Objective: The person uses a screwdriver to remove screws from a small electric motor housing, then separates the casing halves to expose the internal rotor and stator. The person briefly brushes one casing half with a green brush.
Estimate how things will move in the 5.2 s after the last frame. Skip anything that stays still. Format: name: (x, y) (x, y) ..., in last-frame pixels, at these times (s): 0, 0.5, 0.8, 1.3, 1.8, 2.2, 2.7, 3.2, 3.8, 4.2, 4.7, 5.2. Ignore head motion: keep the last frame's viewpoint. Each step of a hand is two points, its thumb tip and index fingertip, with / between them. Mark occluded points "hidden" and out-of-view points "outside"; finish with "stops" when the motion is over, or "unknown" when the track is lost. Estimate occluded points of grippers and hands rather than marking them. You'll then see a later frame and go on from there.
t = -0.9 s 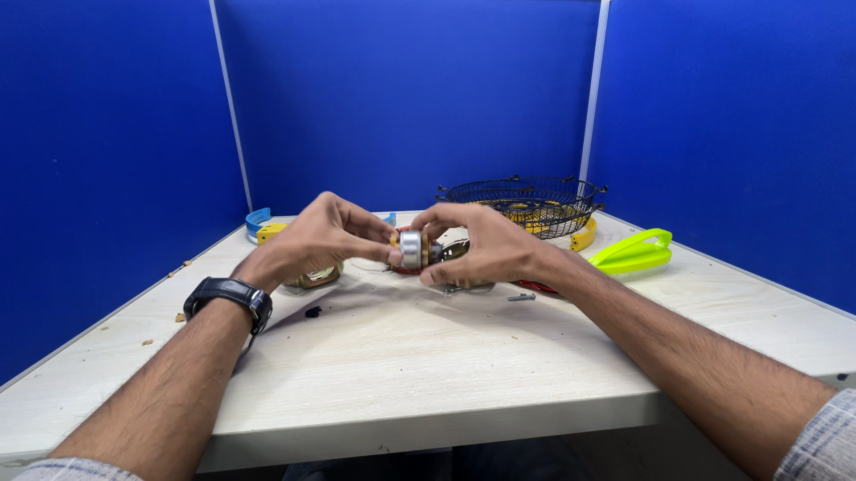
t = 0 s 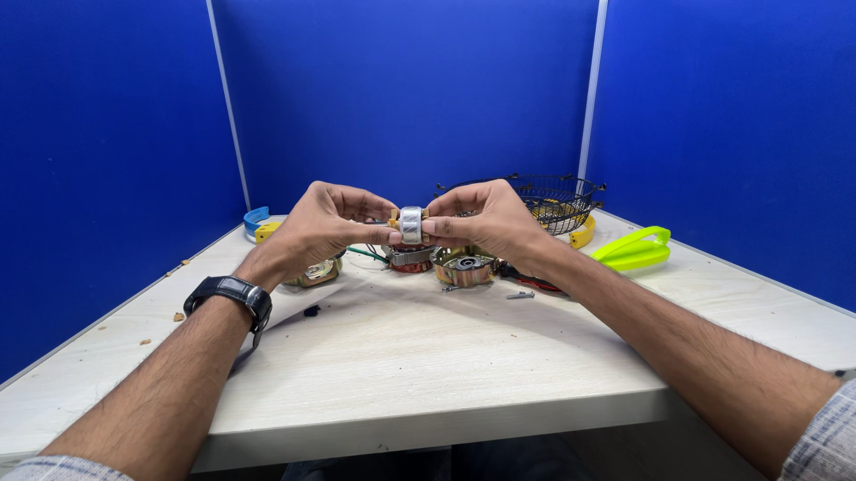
silver rotor with shaft: (411, 224) (401, 227) (398, 224) (388, 203) (390, 203) (396, 210) (418, 215) (422, 217) (418, 214) (438, 202) (451, 219) (414, 292)
tan plastic finned spacer: (425, 219) (433, 216) (432, 217) (454, 214) (408, 278) (406, 288) stops
tan plastic finned spacer: (393, 223) (383, 222) (381, 220) (368, 203) (370, 203) (378, 208) (401, 218) (404, 215) (395, 211) (380, 206) (369, 225) (368, 252)
left hand: (388, 242)/(386, 217) (382, 237)/(383, 226) (379, 236)/(378, 221) (370, 221)/(371, 204) (373, 219)/(372, 205) (381, 225)/(377, 212) (399, 243)/(398, 216) (402, 232)/(402, 209) (397, 227)/(393, 212) (381, 220)/(380, 207) (369, 239)/(364, 222) (372, 277)/(366, 245)
right hand: (429, 227)/(426, 219) (436, 228)/(431, 217) (439, 225)/(434, 208) (449, 218)/(445, 206) (410, 298)/(408, 278) (419, 238)/(427, 217) (419, 225)/(409, 204) (424, 209)/(418, 219) (422, 231)/(411, 198) (446, 188)/(434, 203) (450, 203)/(447, 217) (412, 309)/(420, 276)

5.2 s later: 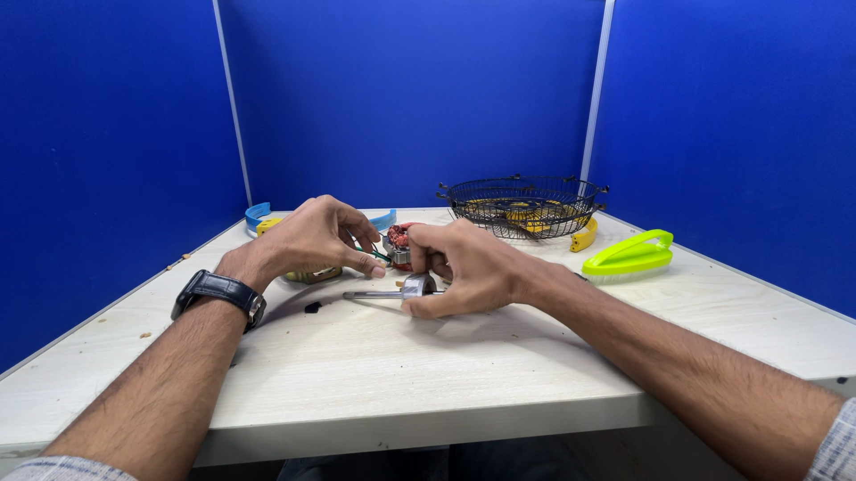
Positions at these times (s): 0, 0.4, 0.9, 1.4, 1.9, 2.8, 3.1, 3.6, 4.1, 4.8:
silver rotor with shaft: (416, 291) (411, 273) (425, 273) stops
tan plastic finned spacer: (371, 250) (370, 272) stops
neon green scrub brush: (629, 254) (629, 254) (629, 254) (619, 261) (595, 243) (424, 216) (420, 229) (418, 239) (429, 235) (436, 258)
brass motor casing half: (314, 273) (314, 273) (314, 273) (314, 273) (298, 266) (335, 201) (339, 207) (355, 208) (368, 204) (373, 207)
left hand: (374, 275)/(368, 243) (353, 212)/(353, 210) (279, 184)/(286, 181) (296, 215)/(284, 218) (310, 239)/(291, 237) (324, 166)/(323, 168) (343, 163)/(367, 173) (362, 160)/(397, 175) (366, 154)/(398, 158) (381, 164)/(403, 159)
right hand: (413, 308)/(423, 275) (411, 299)/(414, 260) (446, 223)/(453, 209) (632, 273)/(605, 249) (584, 241)/(583, 223) (422, 172)/(415, 189) (413, 184)/(414, 203) (405, 182)/(392, 212) (412, 193)/(404, 212) (403, 223)/(407, 232)

